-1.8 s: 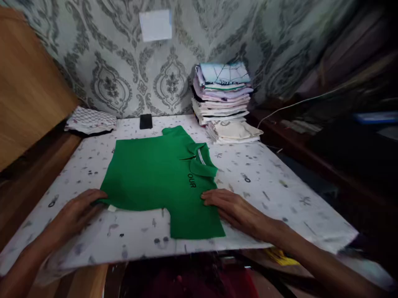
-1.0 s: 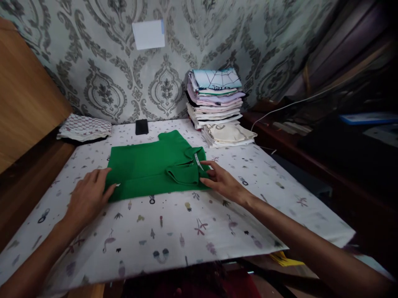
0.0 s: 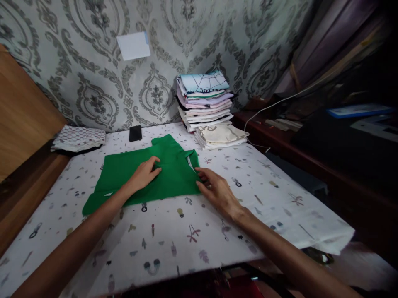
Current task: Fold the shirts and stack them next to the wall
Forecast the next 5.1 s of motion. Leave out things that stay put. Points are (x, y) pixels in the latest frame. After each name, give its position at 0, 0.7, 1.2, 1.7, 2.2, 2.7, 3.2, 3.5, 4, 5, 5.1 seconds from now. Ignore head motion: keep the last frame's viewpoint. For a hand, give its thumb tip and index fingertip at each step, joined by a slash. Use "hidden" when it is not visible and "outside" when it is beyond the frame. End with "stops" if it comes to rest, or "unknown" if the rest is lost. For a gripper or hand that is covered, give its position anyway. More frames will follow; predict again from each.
left hand: (159, 169)/(160, 164) (113, 198)/(113, 182) (116, 156)/(116, 151) (117, 155)/(118, 156) (111, 163)/(115, 163) (104, 162)/(108, 162) (102, 157)/(107, 155) (124, 168)/(122, 159) (100, 166)/(105, 165) (119, 169)/(122, 161) (116, 168)/(120, 162)
right hand: (198, 181)/(193, 169) (161, 187)/(158, 175) (164, 138)/(165, 135) (165, 135)/(165, 135) (181, 163)/(176, 162) (167, 162)/(172, 162) (155, 168)/(155, 160) (154, 170)/(155, 159) (154, 170)/(155, 160) (159, 166)/(157, 165) (159, 166)/(157, 165)

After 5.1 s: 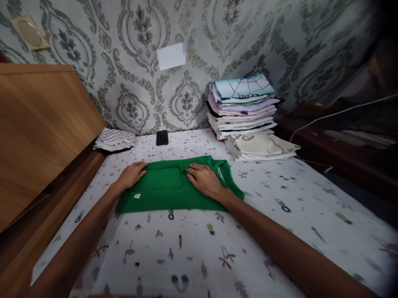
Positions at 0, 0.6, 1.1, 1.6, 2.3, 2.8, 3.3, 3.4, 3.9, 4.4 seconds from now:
green polo shirt: (175, 185) (176, 185) (175, 186) (180, 185) (186, 183) (193, 183) stops
left hand: (146, 170)/(149, 165) (144, 168)/(144, 167) (146, 165)/(149, 160) (138, 166)/(135, 167) (147, 156)/(148, 153) (174, 160)/(169, 162) (169, 163)/(171, 160) (169, 163)/(171, 160) (177, 158)/(168, 162) (172, 159)/(173, 159)
right hand: (189, 174)/(185, 173) (189, 164)/(191, 171) (194, 170)/(195, 162) (127, 215)/(129, 208) (154, 199)/(154, 192) (167, 193)/(171, 189) (170, 196)/(173, 189) (170, 196)/(171, 189) (175, 196)/(177, 190) (176, 193)/(181, 188)

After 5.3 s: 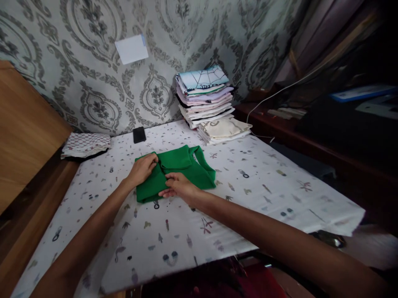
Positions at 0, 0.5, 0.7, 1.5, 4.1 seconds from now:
green polo shirt: (174, 170) (172, 174) (171, 173) (173, 171) (195, 167)
left hand: (154, 164)/(158, 164) (162, 189)/(159, 185) (160, 192)/(161, 190) (135, 163)/(139, 157) (196, 156)/(193, 148)
right hand: (162, 182)/(162, 175) (166, 161)/(162, 163) (153, 153)/(156, 156) (142, 168)/(142, 160) unknown

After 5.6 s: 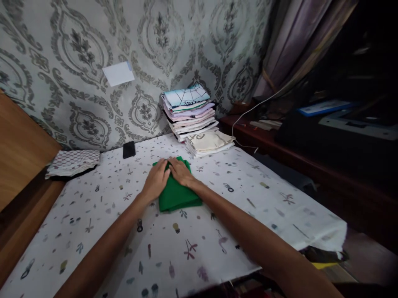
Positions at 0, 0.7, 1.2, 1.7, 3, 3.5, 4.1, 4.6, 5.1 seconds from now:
green polo shirt: (176, 187) (177, 185) (180, 182) (214, 131) (213, 135) stops
white shirt with red lattice pattern: (74, 161) (74, 161) (74, 161) (74, 161) (79, 155) (77, 156) (101, 194) (152, 206) (154, 228)
left hand: (166, 168)/(166, 160) (173, 196)/(159, 178) (173, 196)/(166, 193) (194, 131)/(191, 129) (76, 162)/(80, 161) (72, 163)/(73, 161) (136, 210)/(146, 209) (99, 214)/(105, 208) (65, 183)/(73, 180)
right hand: (170, 165)/(166, 159) (171, 168)/(170, 160) (177, 163)/(177, 155) (231, 123)/(235, 120) (198, 140)/(197, 134) unknown

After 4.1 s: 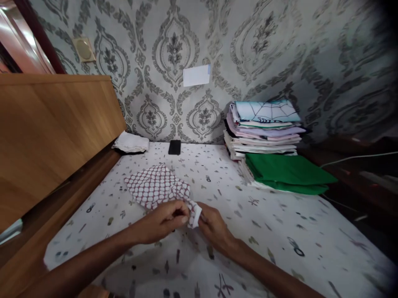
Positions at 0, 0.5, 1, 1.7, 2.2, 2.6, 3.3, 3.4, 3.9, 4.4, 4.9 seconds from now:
white shirt with red lattice pattern: (159, 187) (202, 224) (201, 251) (185, 237) (186, 212) (187, 205) (189, 205) (190, 206) (190, 213) (193, 215) (201, 210)
left hand: (186, 220)/(193, 223) (143, 198)/(147, 195) (135, 165)/(136, 163) (141, 199)/(149, 194) (150, 157)/(148, 157) (157, 159)/(154, 158) (151, 219)/(151, 208) (150, 225)/(149, 218) (149, 220)/(144, 222) (225, 173)/(228, 175) (229, 169)/(232, 170)
right hand: (192, 214)/(187, 220) (268, 242)/(252, 241) (280, 199)/(261, 199) (211, 250)/(203, 250) (218, 137)/(217, 139) unknown

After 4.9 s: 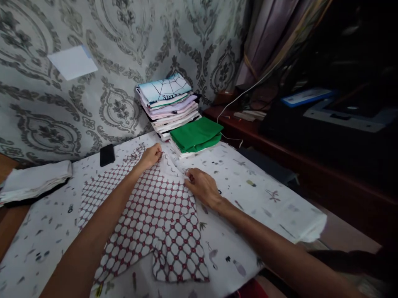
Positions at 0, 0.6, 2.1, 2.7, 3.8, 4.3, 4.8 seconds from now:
white shirt with red lattice pattern: (144, 211) (136, 211) (134, 217) (143, 209) (140, 227) (143, 223) (145, 221)
left hand: (160, 154)/(163, 154) (170, 223)/(173, 204) (141, 200)/(143, 185) (94, 188)/(96, 181) (83, 218)/(95, 213) (91, 211)/(95, 211) (101, 212)/(96, 198)
right hand: (187, 181)/(187, 182) (192, 209)/(188, 195) (151, 183)/(147, 176) (143, 149)/(136, 147) (167, 180)/(163, 182) (152, 163)/(149, 162) (151, 172)/(147, 165)

